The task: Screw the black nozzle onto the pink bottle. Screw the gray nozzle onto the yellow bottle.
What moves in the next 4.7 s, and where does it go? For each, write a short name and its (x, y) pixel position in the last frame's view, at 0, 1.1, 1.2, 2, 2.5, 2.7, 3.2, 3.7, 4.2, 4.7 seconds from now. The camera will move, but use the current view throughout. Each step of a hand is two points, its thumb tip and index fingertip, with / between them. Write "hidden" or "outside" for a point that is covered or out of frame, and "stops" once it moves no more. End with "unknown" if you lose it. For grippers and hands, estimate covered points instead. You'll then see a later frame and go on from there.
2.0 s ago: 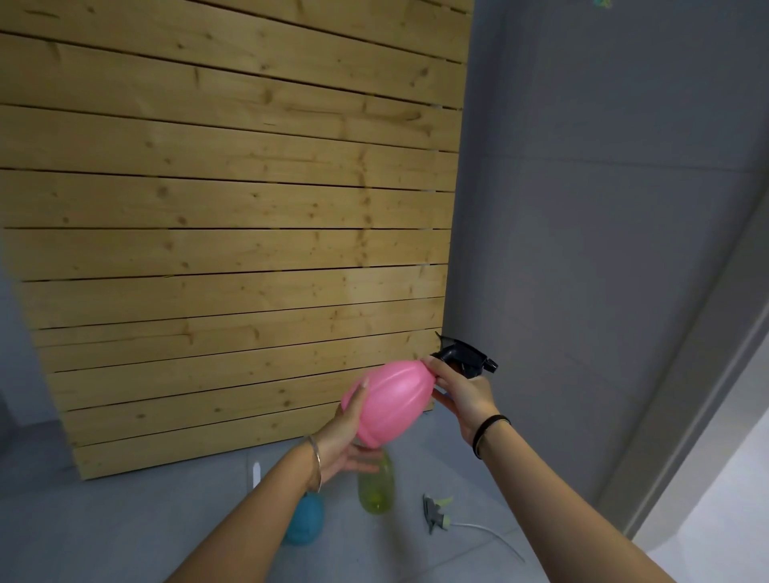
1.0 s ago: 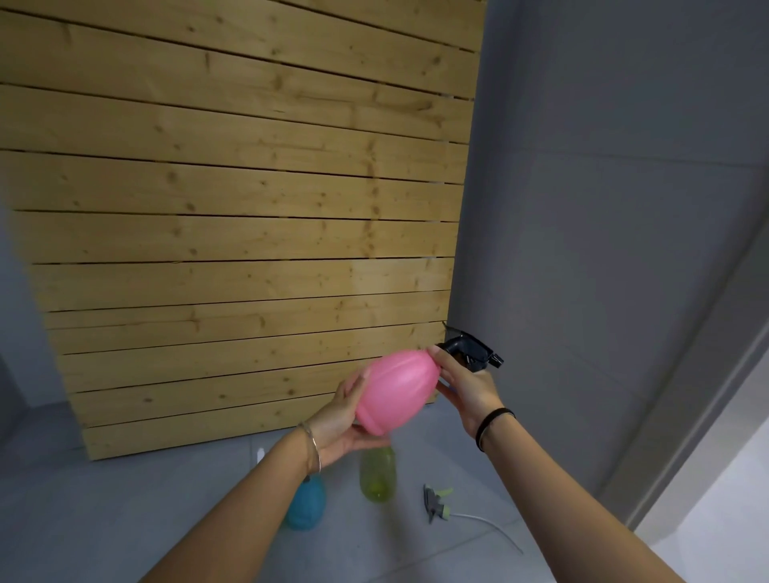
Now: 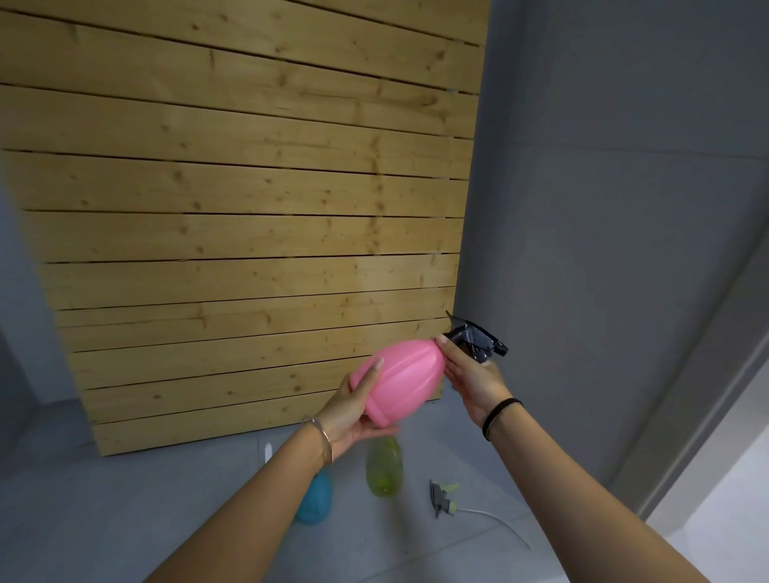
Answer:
pink plastic bottle: (401, 380) (368, 376) (357, 379) (347, 441) (348, 477) (351, 487) stops
black spray nozzle: (476, 339) (404, 311) (388, 316) (346, 411) (342, 444) (345, 445) (348, 441) (354, 438) stops
translucent yellow bottle: (384, 466) (384, 466) (384, 466) (384, 466) (384, 466) (384, 466) (384, 466) (384, 466) (390, 460) (404, 500)
left hand: (385, 361)/(383, 365) (372, 402)/(350, 362) (361, 412)/(340, 361) (309, 414)/(293, 418) (309, 430)/(291, 437) (311, 431)/(295, 440) (314, 431)/(299, 442) (321, 424)/(303, 419) (373, 424)/(365, 408) (428, 488)/(411, 469)
right hand: (435, 339)/(432, 343) (391, 315)/(409, 314) (388, 312)/(396, 317) (348, 409)/(344, 400) (344, 442)/(339, 435) (345, 443)/(342, 437) (350, 438)/(347, 436) (377, 437)/(380, 429) (397, 440)/(399, 435) (431, 450)/(430, 454)

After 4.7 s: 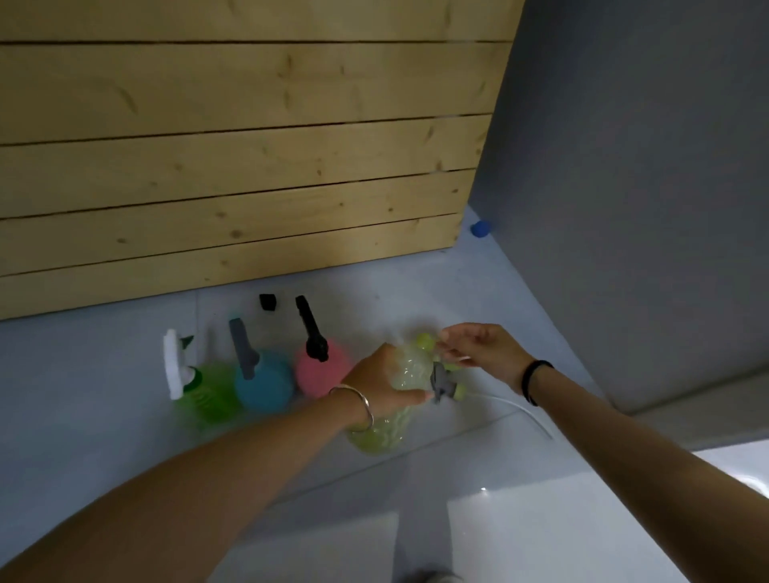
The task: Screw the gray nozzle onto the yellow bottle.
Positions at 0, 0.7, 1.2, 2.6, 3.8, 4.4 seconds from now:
translucent yellow bottle: (393, 403) (398, 385) (378, 351) (256, 517) hidden hidden
gray spray nozzle with tube: (443, 382) (441, 379) (554, 152) hidden hidden hidden
left hand: (430, 396)/(406, 359) (427, 382)/(417, 357) (433, 334)/(381, 291) (429, 464)/(346, 278) unknown
right hand: (439, 341)/(437, 343) (454, 394)/(453, 389) (526, 183)/(530, 182) (393, 118)/(369, 67) unknown

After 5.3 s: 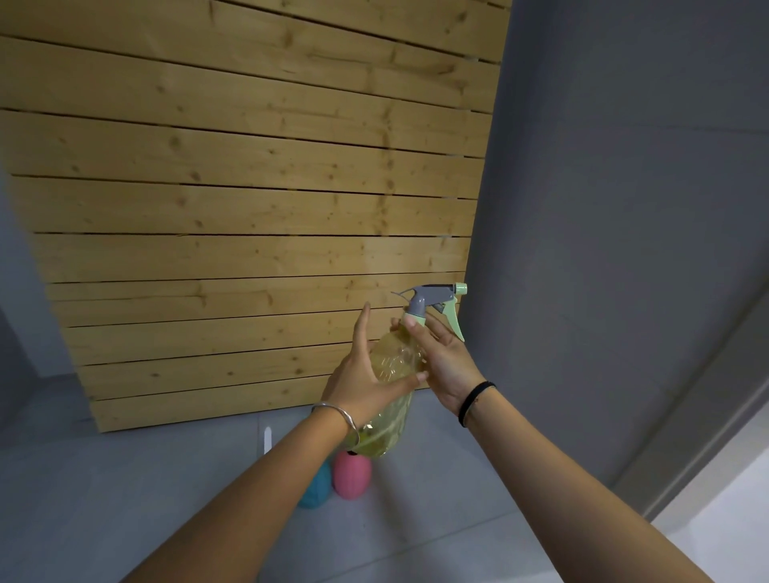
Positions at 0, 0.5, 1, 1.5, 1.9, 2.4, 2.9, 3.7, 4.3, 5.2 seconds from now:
translucent yellow bottle: (387, 392) (392, 382) (390, 375) (399, 373) (411, 378) (409, 385) (404, 383) (412, 382) (397, 403) (385, 439)
gray spray nozzle with tube: (434, 298) (438, 289) (445, 290) (454, 283) (461, 282) (455, 287) (449, 290) (431, 289) (404, 346) (398, 408)
left hand: (430, 377)/(369, 300) (425, 374)/(396, 347) (430, 362)/(392, 334) (433, 362)/(402, 322) (437, 352)/(419, 341) (434, 365)/(430, 365) (431, 374)/(417, 358) (428, 378)/(410, 359) (376, 388)/(358, 370) (364, 435)/(341, 423)
right hand: (401, 320)/(400, 314) (402, 310)/(405, 308) (407, 306)/(412, 306) (419, 297)/(411, 300) (428, 296)/(416, 295) (427, 300)/(414, 300) (426, 302)/(414, 308) (424, 306)/(409, 310) (400, 345)/(399, 368) (396, 411)/(391, 423)

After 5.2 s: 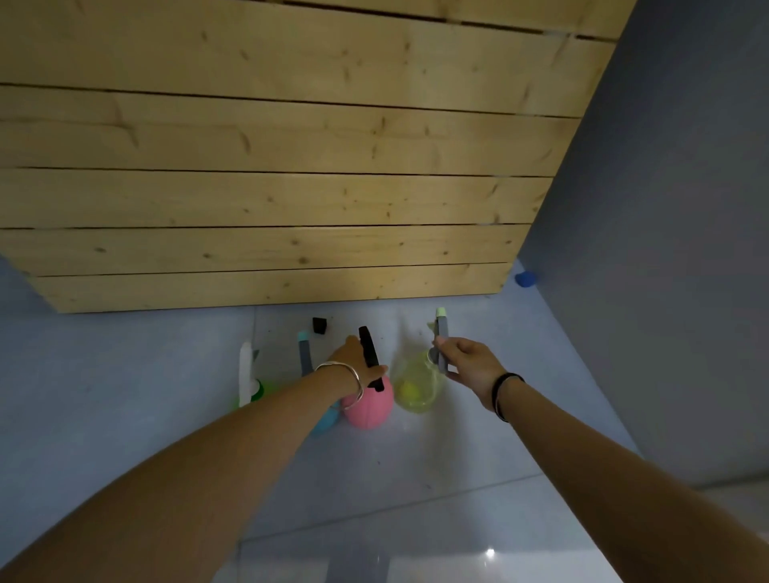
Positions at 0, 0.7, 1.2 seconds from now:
translucent yellow bottle: (417, 383) (417, 392) (416, 400)
left hand: (385, 366)/(355, 341) (378, 370)/(360, 340) (374, 345)/(350, 331)
right hand: (436, 339)/(428, 355) (432, 347)/(425, 366) (446, 333)/(455, 325)

